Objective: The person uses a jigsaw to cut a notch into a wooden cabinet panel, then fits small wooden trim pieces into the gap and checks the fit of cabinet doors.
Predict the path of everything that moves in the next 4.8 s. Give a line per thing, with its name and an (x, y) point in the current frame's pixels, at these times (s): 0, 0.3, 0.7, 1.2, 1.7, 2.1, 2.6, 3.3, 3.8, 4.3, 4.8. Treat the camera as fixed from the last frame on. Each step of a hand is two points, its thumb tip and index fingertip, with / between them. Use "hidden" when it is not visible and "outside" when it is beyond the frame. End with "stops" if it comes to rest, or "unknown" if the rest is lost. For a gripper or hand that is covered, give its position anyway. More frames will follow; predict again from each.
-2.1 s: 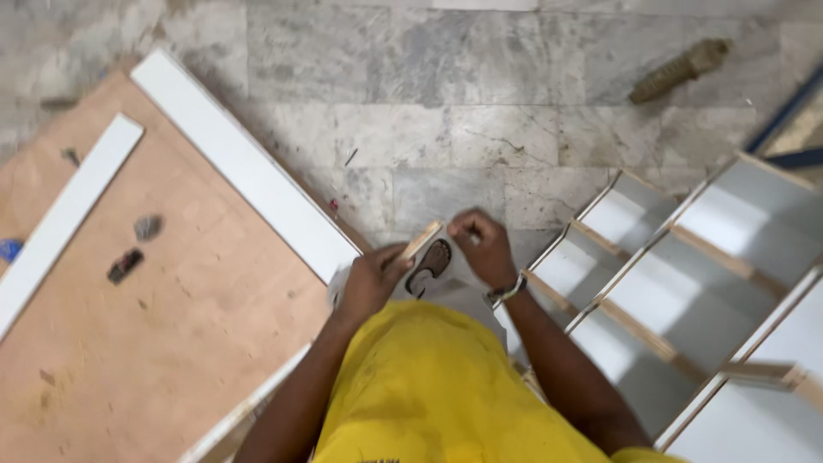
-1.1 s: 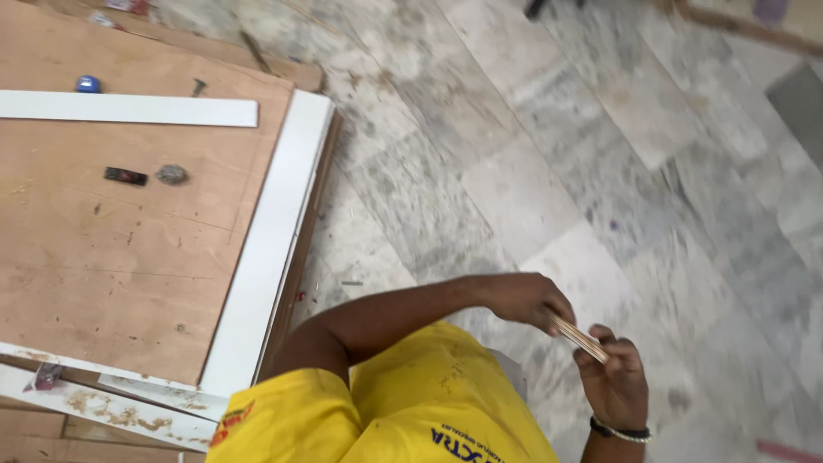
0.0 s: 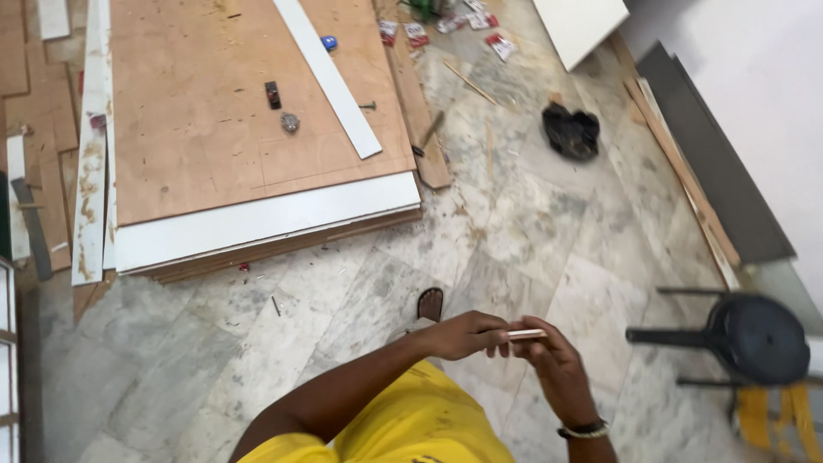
small bare plywood strip: (523, 334) (604, 244) (606, 143) (642, 54) outside outside outside outside outside outside hidden
left hand: (507, 337)/(517, 339) (587, 237)/(579, 258) (608, 152)/(596, 151) (655, 56)/(641, 57) outside outside outside outside outside outside outside
right hand: (536, 344)/(525, 322) (609, 250)/(600, 242) (616, 149)/(608, 139) (647, 49)/(637, 46) outside outside outside outside outside outside outside

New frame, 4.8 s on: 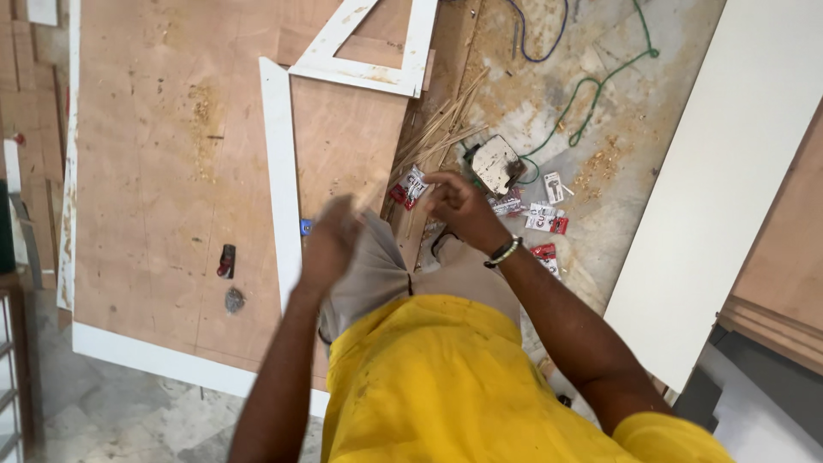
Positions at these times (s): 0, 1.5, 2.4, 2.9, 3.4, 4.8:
green power saw with wooden base: (495, 166) (495, 166) (500, 135) (454, 116) stops
left hand: (363, 216)/(351, 191) (371, 101)/(388, 56) (378, 98)/(382, 69) (385, 102)/(391, 55) (385, 106)/(405, 64) (391, 104)/(400, 73)
right hand: (426, 205)/(423, 184) (486, 217)/(476, 214) (525, 143)/(526, 139) (479, 133)/(465, 137) (464, 135)/(453, 138) (475, 131)/(463, 133)

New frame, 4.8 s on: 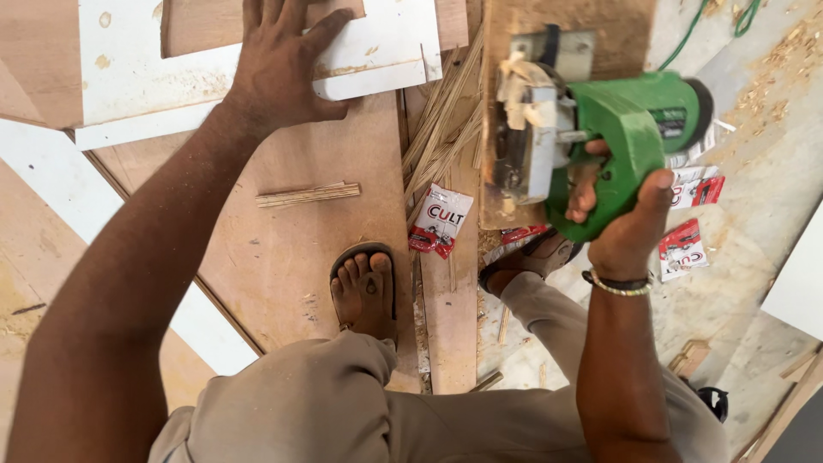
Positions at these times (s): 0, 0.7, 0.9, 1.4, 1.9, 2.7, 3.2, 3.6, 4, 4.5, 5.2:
green power saw with wooden base: (589, 129) (556, 120) (544, 105) (548, 64) (541, 51) (555, 104) (537, 62) (539, 37) (546, 47) (537, 55) outside
left hand: (348, 108)/(341, 19) (345, 118)/outside (342, 115)/outside stops
right hand: (679, 183)/(590, 159) (639, 178)/(564, 159) (610, 170)/(548, 152) (604, 159)/(543, 144) (618, 128)/(545, 118) (647, 172)/(570, 152) (607, 167)/(548, 163) (614, 154)/(550, 151) (632, 147)/(566, 145) (588, 81)/(548, 134) (660, 49)/(590, 57)

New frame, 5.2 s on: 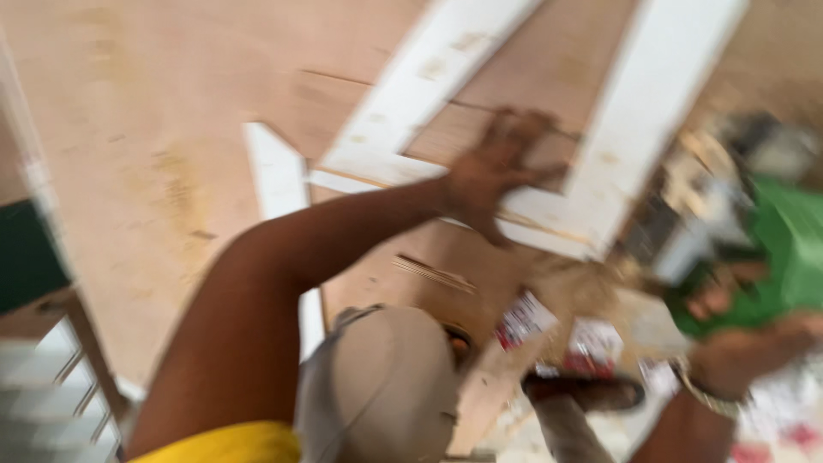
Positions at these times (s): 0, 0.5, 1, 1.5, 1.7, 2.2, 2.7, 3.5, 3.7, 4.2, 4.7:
small white-faced plywood strip: hidden (642, 190) (642, 190) (642, 190) (647, 205) (660, 242) outside hidden hidden outside outside
green power saw with wooden base: (746, 219) (815, 273) (755, 351) (719, 359) stops
left hand: (504, 251)/(569, 164) (507, 249)/(558, 153) (510, 247)/(559, 145) (508, 247)/(557, 145) (513, 243)/(562, 147) (491, 237)/(518, 166) outside unknown
right hand: (819, 340)/(743, 294) outside (706, 403)/(712, 388) (600, 332)/(605, 333) (602, 238)/(622, 239) (625, 215)/(640, 214) outside unknown

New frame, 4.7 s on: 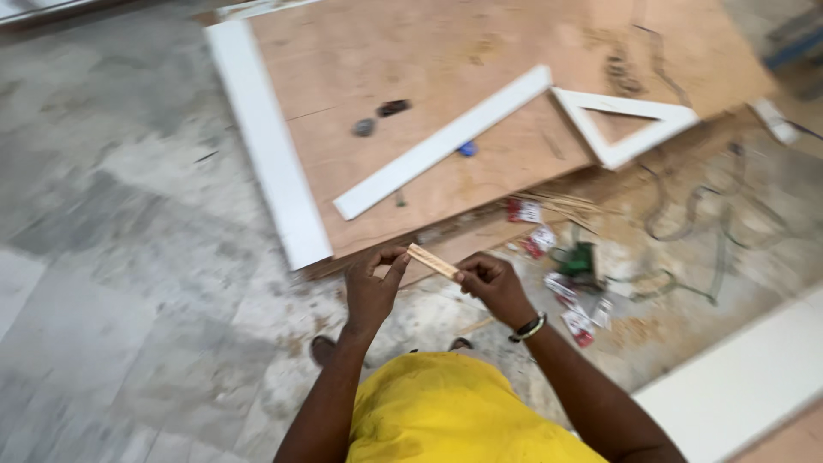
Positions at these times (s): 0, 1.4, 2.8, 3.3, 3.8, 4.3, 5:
small white-faced plywood strip: (436, 262) outside outside outside outside outside outside
left hand: (405, 258)/(400, 252) outside outside outside outside outside outside
right hand: (459, 273)/(457, 274) (1, 18)/outside outside outside outside outside outside

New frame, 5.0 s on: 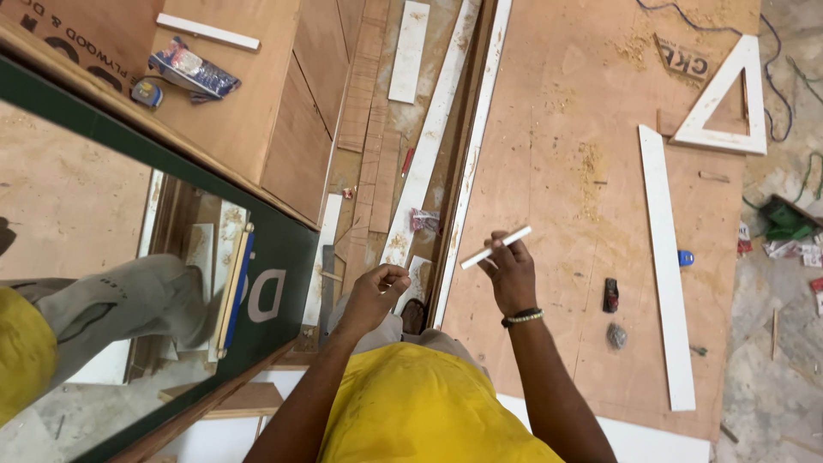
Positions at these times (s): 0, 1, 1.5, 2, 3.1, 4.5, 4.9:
small white-faced plywood strip: (496, 247) (376, 26) (400, 28) (389, 95) (402, 86) (405, 2) outside
plywood cabinet door: (321, 64) (321, 64) (321, 64) (321, 64) (321, 64) (383, 24) (400, 16)
plywood cabinet door: (298, 154) (298, 154) (298, 154) (298, 154) (298, 154) (298, 154) (315, 162)
left hand: (408, 280)/(406, 276) (321, 95)/(316, 97) (361, 88)/(354, 98) (347, 92)/(335, 99) (308, 47)/(293, 63) (362, 76)/(344, 71) (329, 114)/(317, 107)
right hand: (496, 241)/(492, 234) (377, 16)/(376, 19) (391, 21)/(388, 32) (387, 94)/(388, 95) (404, 89)/(397, 84) (411, 11)/(398, 9) outside

